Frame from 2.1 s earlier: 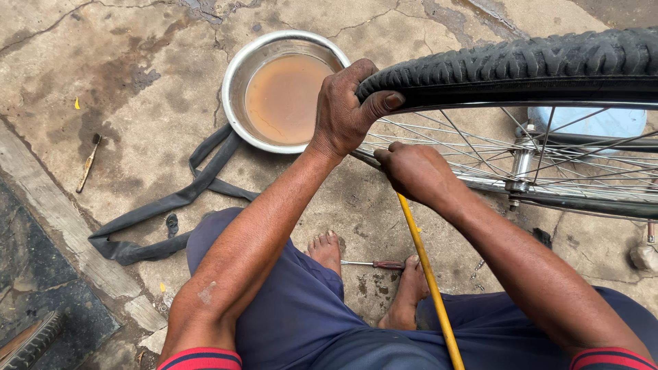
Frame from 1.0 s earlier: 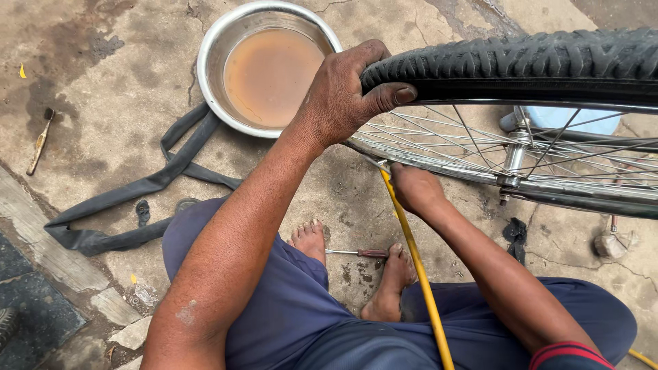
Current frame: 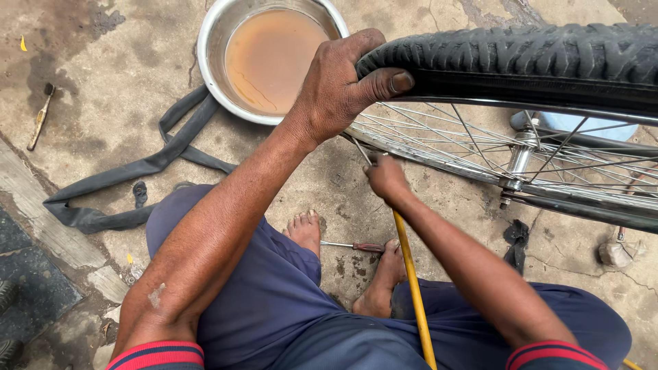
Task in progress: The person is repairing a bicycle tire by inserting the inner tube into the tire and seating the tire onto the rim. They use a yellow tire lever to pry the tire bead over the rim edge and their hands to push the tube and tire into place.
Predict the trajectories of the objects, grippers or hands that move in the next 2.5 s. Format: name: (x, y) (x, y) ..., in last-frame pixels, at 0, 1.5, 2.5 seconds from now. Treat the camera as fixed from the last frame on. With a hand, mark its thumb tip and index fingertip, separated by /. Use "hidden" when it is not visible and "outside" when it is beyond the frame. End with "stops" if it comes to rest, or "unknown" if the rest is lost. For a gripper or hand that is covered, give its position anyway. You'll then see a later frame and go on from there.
bicycle wheel with black tire: (520, 142) (532, 126) (558, 114)
metal tire lever with dark red handle: (365, 155) (359, 161) (442, 251)
left hand: (407, 90)/(381, 75) (391, 53)/(378, 9) (346, 85)/(350, 68)
right hand: (365, 167)/(367, 163) (354, 177)/(356, 174) (490, 169)/(481, 170)

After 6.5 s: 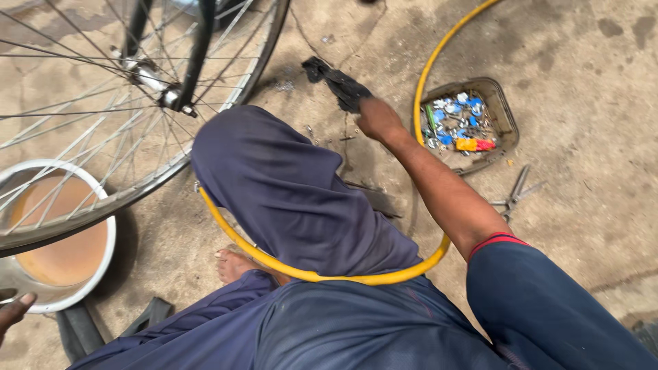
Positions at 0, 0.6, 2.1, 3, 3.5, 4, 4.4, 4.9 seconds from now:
bicycle wheel with black tire: (139, 74) (139, 74) (187, 53) (180, 70) (179, 70) (181, 74) (183, 77) (183, 79)
small metal valve part: hidden hidden (94, 218) (41, 229) hidden hidden hidden hidden
left hand: (41, 287)/(19, 290) (54, 281)/(36, 284) outside outside outside outside outside outside
right hand: (358, 116)/(362, 110) (349, 136)/(354, 125) (104, 206)/(100, 198) (45, 219)/(48, 220) (43, 223)/(49, 232) (33, 237)/(33, 240) (12, 249)/(21, 257) (12, 247)/(27, 259)

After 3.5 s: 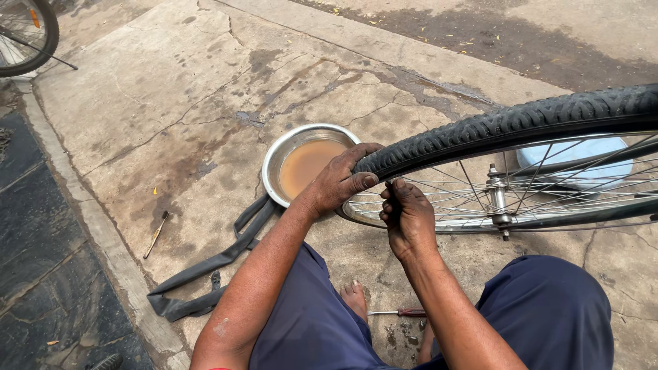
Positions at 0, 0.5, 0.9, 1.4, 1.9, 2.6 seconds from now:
right hand: (400, 180)/(393, 185) (391, 181)/(387, 181) (385, 178)/(379, 184) (380, 175)/(376, 186) (383, 177)/(373, 185) (388, 210)/(385, 201)

